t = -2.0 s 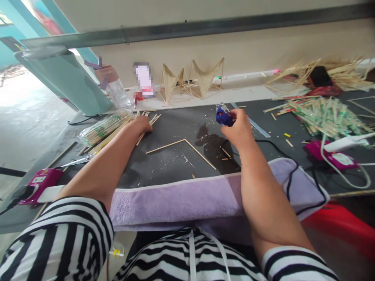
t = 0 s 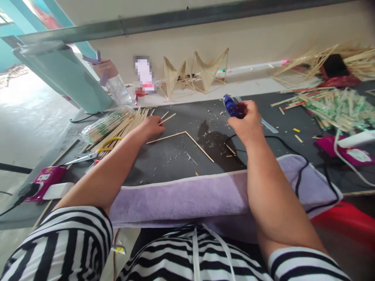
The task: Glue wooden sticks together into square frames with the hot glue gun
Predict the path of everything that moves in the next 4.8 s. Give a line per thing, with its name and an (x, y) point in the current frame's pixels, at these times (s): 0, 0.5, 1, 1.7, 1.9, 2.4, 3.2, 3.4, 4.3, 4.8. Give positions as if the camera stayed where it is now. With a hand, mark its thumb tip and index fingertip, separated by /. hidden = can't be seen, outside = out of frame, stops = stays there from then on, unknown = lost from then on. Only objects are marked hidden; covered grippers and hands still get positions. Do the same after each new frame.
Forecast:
blue hot glue gun: (231, 107) (237, 103) (223, 113) (215, 121) (214, 123) (211, 125) stops
thin wooden stick: (164, 121) (174, 129) (175, 122) (169, 133) stops
left hand: (162, 130)/(160, 128) (170, 134)/(170, 135) (174, 127)/(177, 130) (170, 135)/(177, 133) stops
right hand: (228, 118)/(236, 106) (232, 113)/(228, 107) (215, 121)/(213, 119) (204, 132)/(206, 135) (203, 134)/(206, 139) (201, 136)/(205, 143) stops

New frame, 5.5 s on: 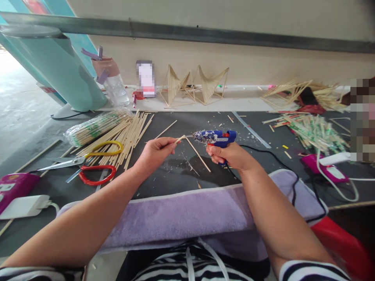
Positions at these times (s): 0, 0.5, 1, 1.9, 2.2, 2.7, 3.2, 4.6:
blue hot glue gun: (220, 139) (227, 130) (221, 140) (220, 139) (221, 138) (222, 137) (217, 138) (223, 144)
thin wooden stick: (174, 143) (173, 142) (174, 141) (175, 144) (175, 143) (176, 145) (175, 145) (186, 163)
left hand: (178, 145)/(181, 142) (177, 144)/(180, 143) (174, 145)/(177, 142) (176, 146)/(179, 143) (178, 145)/(181, 143) (179, 147)/(183, 146) (178, 147)/(181, 146) (186, 166)/(191, 167)
right hand: (209, 150)/(212, 153) (217, 138)/(223, 135) (209, 148)/(208, 147) (209, 147)/(207, 146) (211, 147)/(210, 148) (214, 147)/(210, 149) (213, 145)/(217, 140) (200, 159)/(201, 159)

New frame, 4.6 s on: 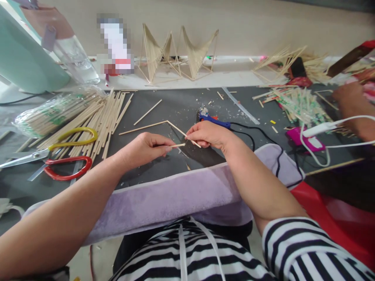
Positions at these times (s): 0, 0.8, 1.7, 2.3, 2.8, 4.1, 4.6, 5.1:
thin wooden stick: (171, 147) (179, 159) stops
left hand: (172, 149)/(178, 149) (178, 159)/(183, 162) (178, 159)/(182, 161) (179, 159)/(182, 162) (178, 159)/(181, 162) (177, 160)/(184, 161) (179, 159)/(187, 157) (178, 159)/(186, 157)
right hand: (187, 140)/(189, 141) (181, 144)/(184, 144) stops

